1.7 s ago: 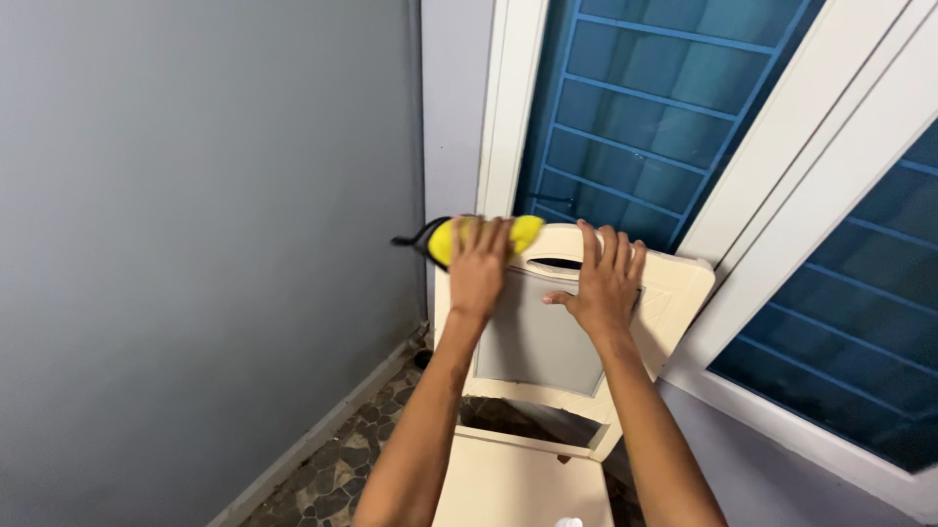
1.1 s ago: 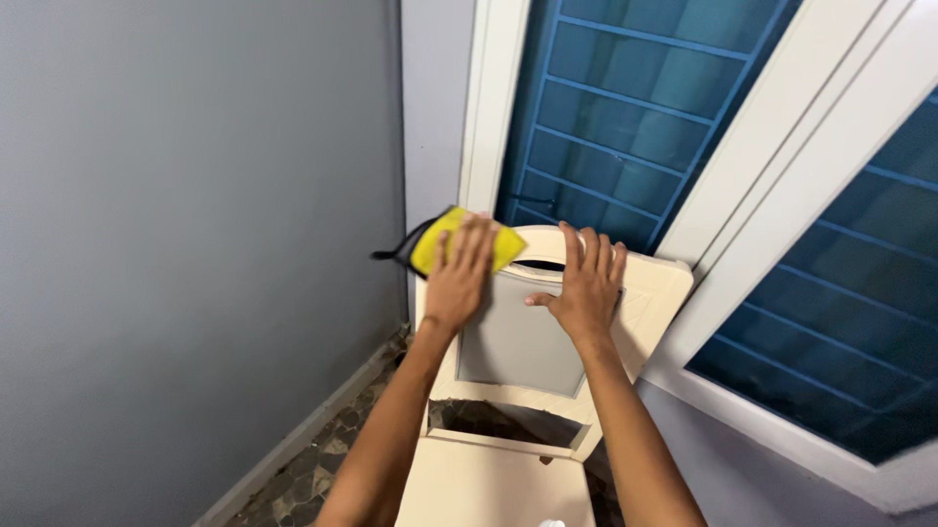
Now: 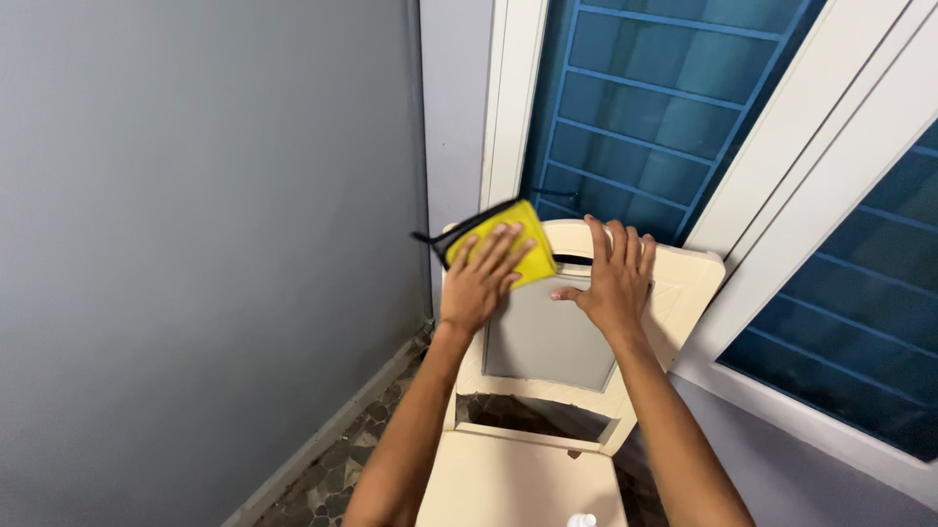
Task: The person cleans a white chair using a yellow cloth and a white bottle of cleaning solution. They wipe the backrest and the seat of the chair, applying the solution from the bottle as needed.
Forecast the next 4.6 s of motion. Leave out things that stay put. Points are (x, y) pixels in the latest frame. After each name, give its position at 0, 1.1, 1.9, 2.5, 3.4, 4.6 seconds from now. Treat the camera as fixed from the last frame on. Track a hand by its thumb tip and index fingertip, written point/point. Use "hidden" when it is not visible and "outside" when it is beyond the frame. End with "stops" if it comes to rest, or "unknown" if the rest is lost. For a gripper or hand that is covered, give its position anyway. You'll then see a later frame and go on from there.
yellow cloth with black trim: (500, 246) (465, 325) (472, 309) (468, 341) (464, 296) (464, 343)
left hand: (520, 278)/(530, 240) (489, 346)/(483, 314) (494, 323)/(483, 294) (482, 363)/(485, 331) (463, 324)/(483, 290) (455, 373)/(475, 334)
right hand: (549, 302)/(592, 219) (558, 298)/(582, 251) (556, 329)/(575, 256) (554, 326)/(573, 255) (555, 329)/(574, 256) (556, 334)/(575, 259)

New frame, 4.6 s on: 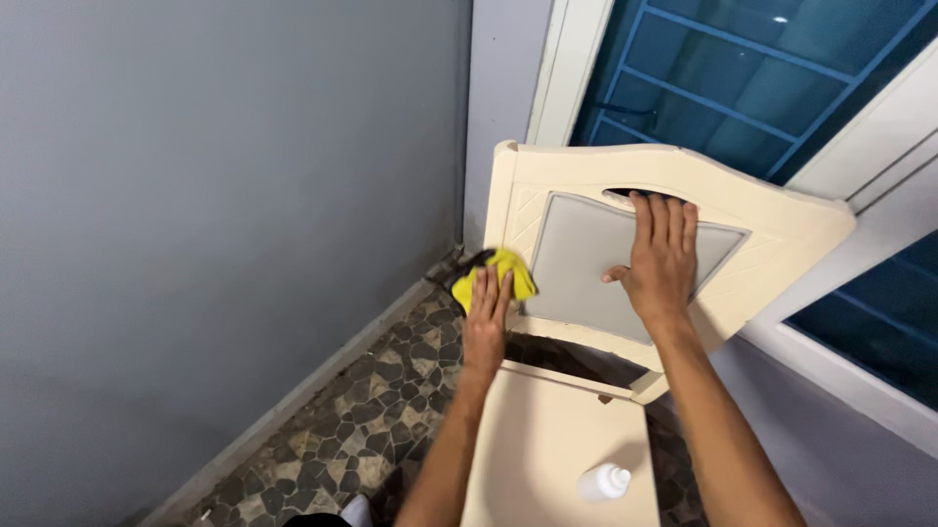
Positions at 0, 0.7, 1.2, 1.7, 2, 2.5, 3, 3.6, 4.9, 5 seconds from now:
yellow cloth with black trim: (494, 280) (489, 313) (487, 322) (516, 333) (545, 208) (693, 196) (660, 182) (665, 176) (717, 187) (715, 190)
left hand: (482, 309)/(508, 271) (488, 341)/(504, 302) (486, 350)/(504, 312) (501, 369)/(516, 313) (530, 264)/(544, 204) (682, 238)/(732, 196) (667, 226)/(688, 177) (601, 176)/(621, 112) (575, 135)/(558, 147) (575, 134)/(551, 152)
right hand: (601, 280)/(639, 197) (600, 279)/(640, 197) (598, 277)/(638, 194) (599, 281)/(636, 199) (651, 251)/(681, 210) (698, 252)/(790, 185) (692, 254)/(781, 193) (614, 192)/(667, 136) (694, 152)/(703, 177) (694, 148)/(696, 177)

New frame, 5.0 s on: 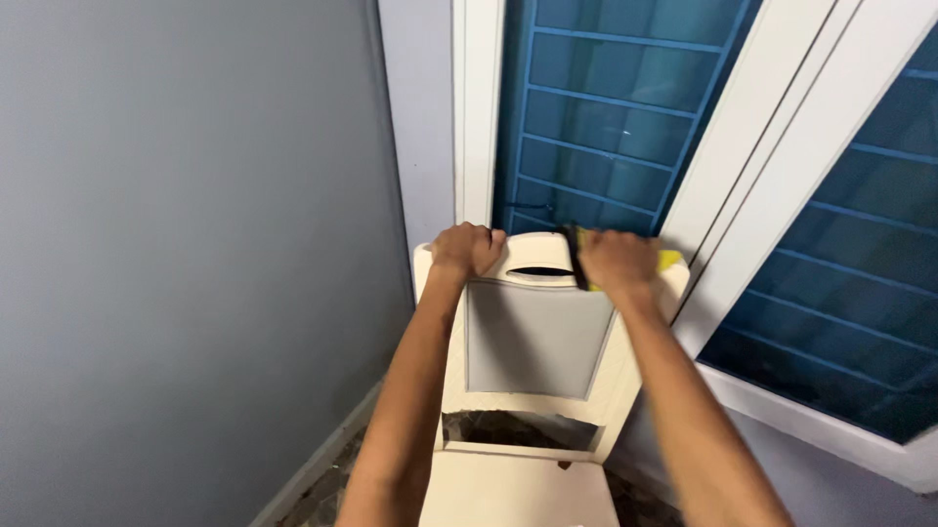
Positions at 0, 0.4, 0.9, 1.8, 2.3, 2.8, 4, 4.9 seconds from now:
yellow cloth with black trim: (616, 259) (613, 269) (586, 261) (679, 288) (671, 318) (653, 349) (650, 350) (660, 291)
left hand: (496, 230)/(482, 245) (529, 242)/(492, 251) (526, 251)/(504, 244) (568, 309)/(591, 231) stops
right hand: (590, 229)/(600, 251) (588, 261)/(600, 237) (567, 263)/(564, 226) (660, 308)/(642, 276) (670, 348)/(640, 308) (658, 367)/(632, 346) (651, 366)/(628, 349) (649, 315)/(628, 298)

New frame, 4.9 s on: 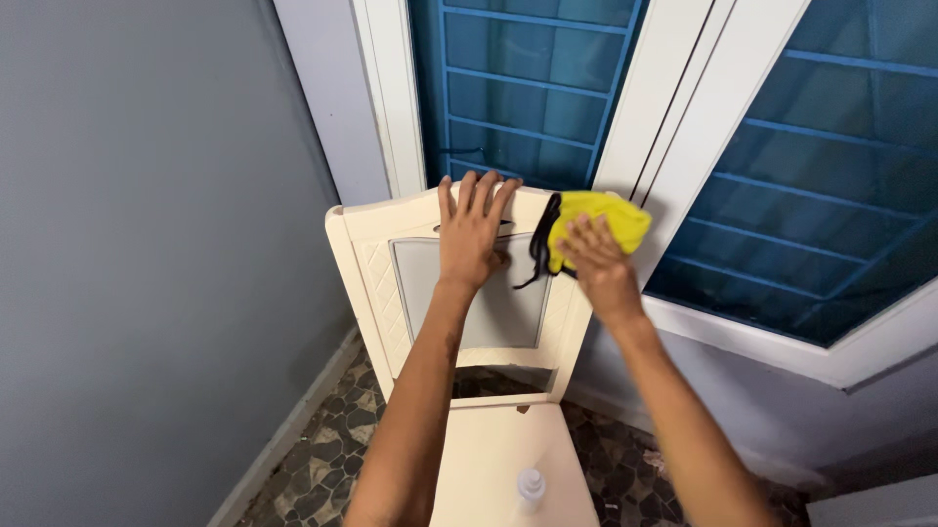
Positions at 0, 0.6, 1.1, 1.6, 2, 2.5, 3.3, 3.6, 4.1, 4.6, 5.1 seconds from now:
yellow cloth with black trim: (592, 230) (611, 249) (609, 271) (578, 327) (579, 270) (600, 252) (570, 262) (606, 242) (582, 298) (589, 269) (579, 225)
right hand: (584, 255)/(561, 241) (599, 267)/(588, 257) (601, 290)/(590, 278) (579, 346)/(566, 333) (569, 289)/(553, 276) (592, 270)/(578, 256) (567, 285)/(546, 270) (606, 268)/(590, 253) (602, 314)/(575, 303) (584, 290)/(566, 274) (574, 253)/(549, 229)

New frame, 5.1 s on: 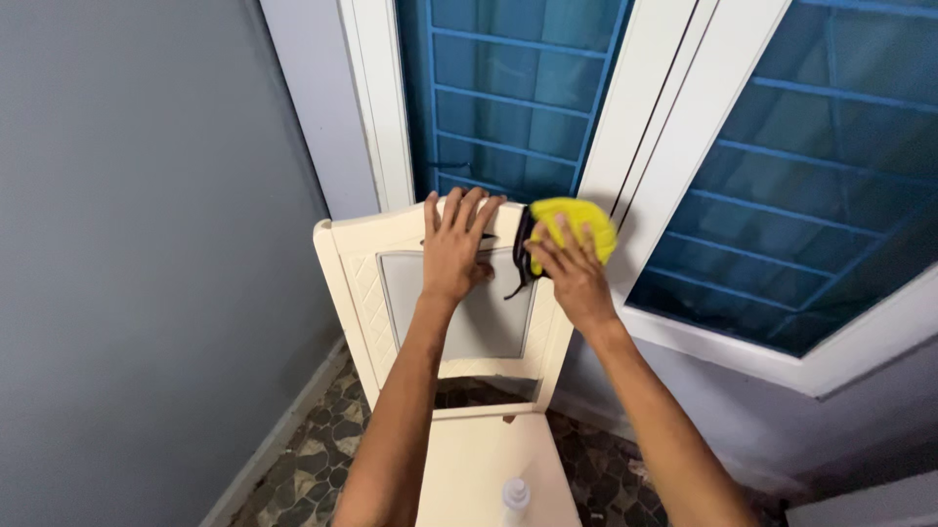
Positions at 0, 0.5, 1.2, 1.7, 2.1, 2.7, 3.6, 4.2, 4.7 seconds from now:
yellow cloth with black trim: (566, 236) (594, 232) (584, 227) (571, 223) (548, 220) (493, 219) (555, 198) (567, 217) (500, 218)
left hand: (488, 276)/(500, 198) (491, 272)/(501, 194) (485, 275)/(496, 198) (484, 279)/(494, 204) (487, 284)/(486, 201) (430, 276)/(390, 227) stops
right hand: (560, 263)/(536, 240) (601, 263)/(562, 234) (560, 231)/(558, 198) (541, 211)/(552, 212) (518, 218)/(538, 213) (474, 224)/(479, 195) (528, 200)/(550, 213) (561, 225)/(556, 208) (491, 223)/(496, 200)

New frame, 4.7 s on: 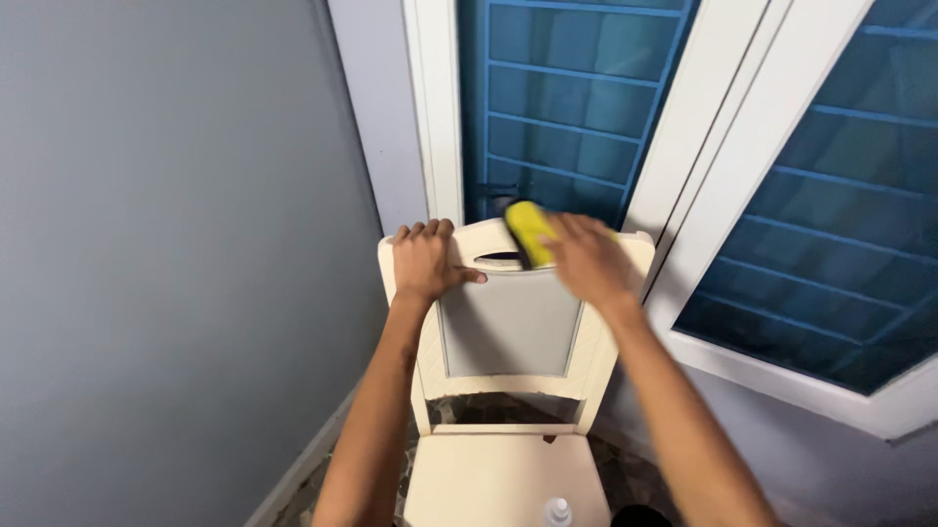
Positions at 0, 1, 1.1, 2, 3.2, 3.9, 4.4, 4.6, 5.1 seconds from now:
yellow cloth with black trim: (553, 234) (585, 235) (590, 242) (465, 231) (491, 229) (496, 222) (401, 245) (399, 253) (527, 231)
left hand: (481, 283)/(445, 233) (629, 259)/(617, 228) (628, 251)/(605, 233) (492, 228)/(463, 225) (503, 241)/(507, 204) (516, 220)/(514, 199) (412, 271)/(383, 247) (414, 273)/(378, 250) (547, 240)/(555, 202)
right hand: (545, 239)/(550, 217) (644, 221)/(639, 204) (649, 222)/(644, 209) (553, 274)/(581, 231) (555, 280)/(584, 230) stops

